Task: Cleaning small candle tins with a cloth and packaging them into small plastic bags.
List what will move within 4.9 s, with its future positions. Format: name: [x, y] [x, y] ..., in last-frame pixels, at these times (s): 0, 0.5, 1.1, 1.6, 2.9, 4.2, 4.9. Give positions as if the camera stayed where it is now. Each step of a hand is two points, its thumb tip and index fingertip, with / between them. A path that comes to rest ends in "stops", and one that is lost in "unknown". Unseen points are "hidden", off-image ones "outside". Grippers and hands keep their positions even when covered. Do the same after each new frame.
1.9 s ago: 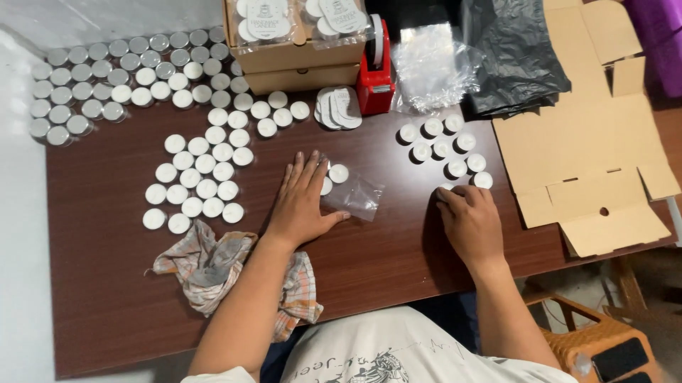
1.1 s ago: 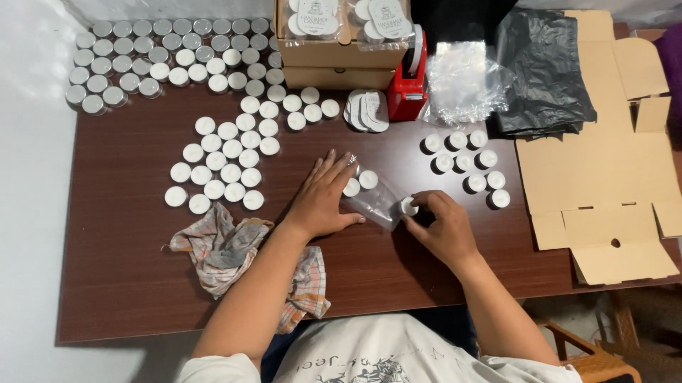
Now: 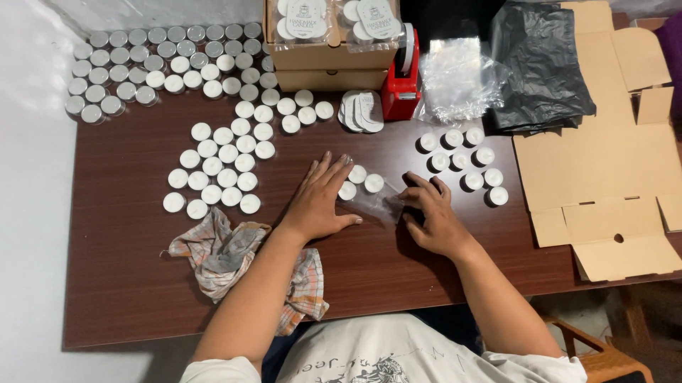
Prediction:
clear plastic bag with candles: [371, 193] [374, 194] [374, 194] [374, 194] [366, 192] [361, 203] [358, 198]
white tealight candle: [473, 181] [475, 183] [438, 194] [389, 209] hidden hidden [348, 202]
white printed paper label: [368, 111] [368, 111] [368, 111] [368, 111] [368, 111] [385, 180] [394, 192]
left hand: [360, 225]/[352, 165] [361, 222]/[352, 165] [363, 221]/[352, 163] [362, 221]/[351, 164] [376, 253]/[384, 192] [371, 205]/[363, 175] [339, 175]/[336, 165]
right hand: [404, 215]/[401, 200] [462, 194]/[466, 179] [434, 199]/[433, 190] [413, 211]/[416, 205] [396, 212]/[388, 203] [404, 174]/[399, 174] [405, 190]/[403, 172]

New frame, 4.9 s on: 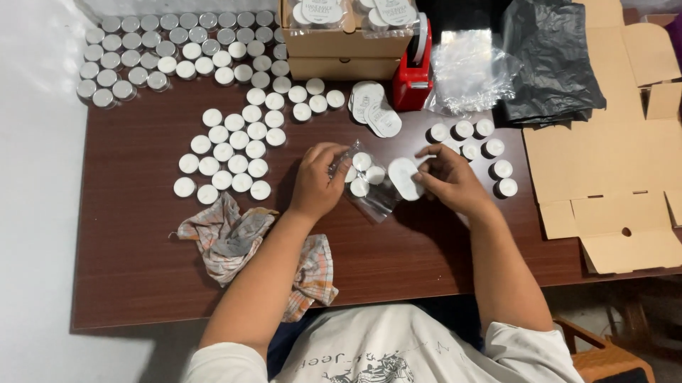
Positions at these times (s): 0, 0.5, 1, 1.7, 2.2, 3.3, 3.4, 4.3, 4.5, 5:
clear plastic bag with candles: [369, 184] [368, 183] [369, 174] [370, 177] [369, 173] [373, 169] [373, 171] [375, 173] [367, 165] [390, 170]
white printed paper label: [405, 179] [401, 206] [394, 188] [423, 196] [391, 181] [372, 164] [373, 166] [371, 164] [368, 161] hidden
left hand: [350, 160]/[347, 150] [350, 163]/[343, 137] [355, 167]/[346, 137] [358, 173]/[356, 151] [355, 168]/[356, 148] [358, 180]/[361, 151] [360, 189]/[364, 153] [355, 195]/[367, 165] [390, 208]/[398, 198] [370, 174]/[374, 173]
right hand: [415, 177]/[414, 159] [409, 208]/[415, 201] [402, 183]/[413, 178] [427, 187]/[430, 176] [408, 188]/[411, 176] [401, 176]/[415, 160] [397, 179]/[413, 153] [406, 181]/[396, 156] [403, 181]/[395, 158] [406, 210]/[407, 146]

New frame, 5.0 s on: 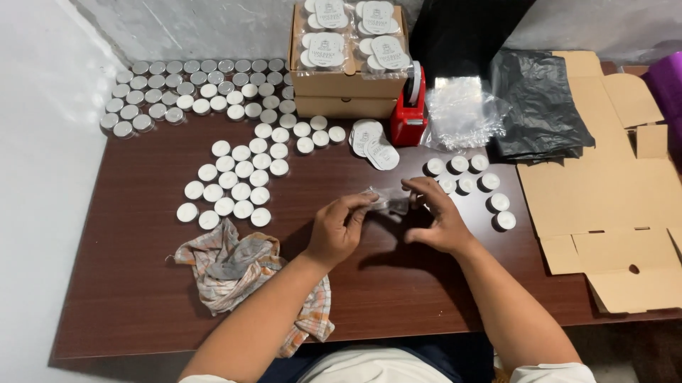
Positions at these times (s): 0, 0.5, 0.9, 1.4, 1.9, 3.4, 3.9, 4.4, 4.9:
clear plastic bag with candles: [388, 201] [388, 217] [382, 215] [382, 225] [378, 229] [382, 233] stops
left hand: [368, 204]/[372, 203] [378, 208]/[366, 183] [368, 202]/[367, 199] [359, 206]/[362, 201] [361, 217]/[365, 210] [369, 249]/[364, 234] [375, 248]/[360, 237] stops
right hand: [404, 242]/[405, 180] [402, 203]/[411, 202] [400, 201]/[405, 192] [398, 205]/[400, 199] [400, 211]/[397, 204] [399, 232]/[392, 218] [426, 104]/[427, 115] [418, 108]/[415, 118] [419, 135]/[414, 142]

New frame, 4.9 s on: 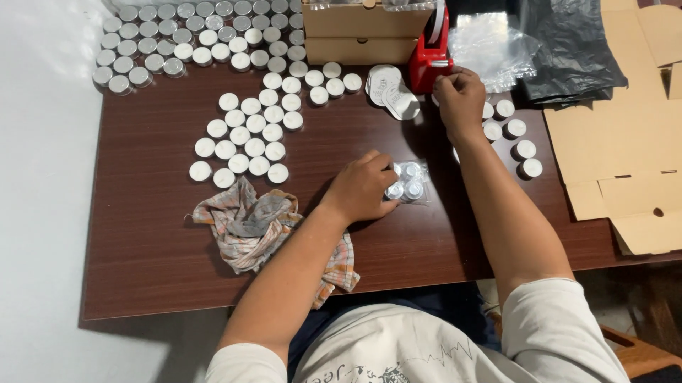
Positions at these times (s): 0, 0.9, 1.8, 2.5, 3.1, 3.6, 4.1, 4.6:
clear plastic bag with candles: [407, 182] [402, 179] [403, 178] [399, 177] [401, 178] [406, 151] [399, 160] [400, 161]
left hand: [397, 201]/[384, 187] [392, 198]/[386, 183] [396, 201]/[389, 182] [402, 196]/[393, 161] [398, 197]/[388, 161] [386, 149]/[393, 151] [386, 148]/[396, 146] [395, 150]/[401, 148]
right hand: [441, 80]/[436, 88] [409, 175]/[414, 182] [415, 181]/[424, 189] [399, 168]/[420, 158] [409, 172]/[418, 158] [432, 147]/[424, 142] [414, 165]/[411, 157] [415, 163]/[414, 160]

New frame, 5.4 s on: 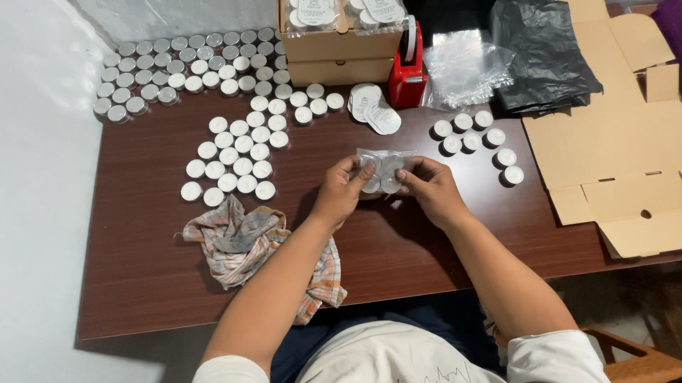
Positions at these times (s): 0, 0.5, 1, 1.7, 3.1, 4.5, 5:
clear plastic bag with candles: [383, 172] [379, 160] [378, 176] [378, 180] [547, 118] [534, 122] [534, 122]
white printed paper label: hidden [380, 161] [378, 175] [377, 178] [548, 116] hidden hidden
left hand: [376, 164]/[377, 159] [374, 165]/[381, 158] [363, 154]/[382, 168] [378, 165]/[372, 162] [387, 181]/[383, 172] [382, 187]/[378, 173] [381, 187]/[379, 173]
right hand: [392, 173]/[392, 169] [376, 191]/[374, 176] [403, 169]/[396, 162] [406, 169]/[400, 157] [563, 119]/[566, 108] [396, 140]/[395, 128] [491, 87]/[479, 87]

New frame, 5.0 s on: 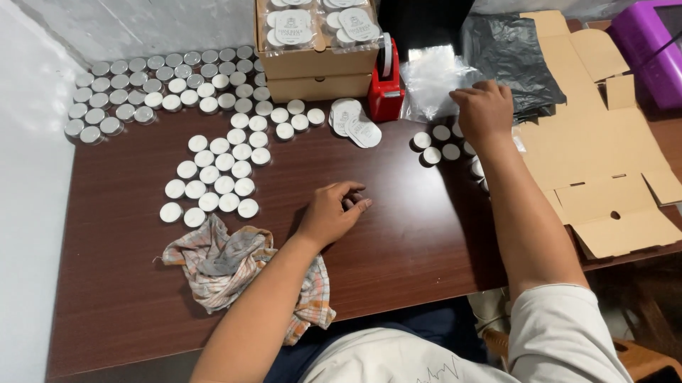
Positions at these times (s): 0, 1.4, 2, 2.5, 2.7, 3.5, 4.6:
empty clear plastic bag: [439, 85] [360, 177] [357, 164] [350, 161] [347, 164] [343, 166] [336, 162]
white tealight candle: [432, 155] [432, 155] [432, 155] [432, 155] [432, 155] [399, 184] [355, 171]
left hand: [367, 202]/[364, 189] [349, 173]/[344, 173] [350, 174]/[342, 179] [356, 196]/[354, 183] [352, 193]/[354, 188] [354, 200]/[351, 187] [355, 198]/[354, 193]
right hand: [468, 101]/[457, 101] [385, 165]/[389, 140] [361, 197]/[358, 176] [373, 182]/[368, 178] [375, 186]/[368, 177] [396, 196]/[394, 182] [375, 183]/[384, 176]

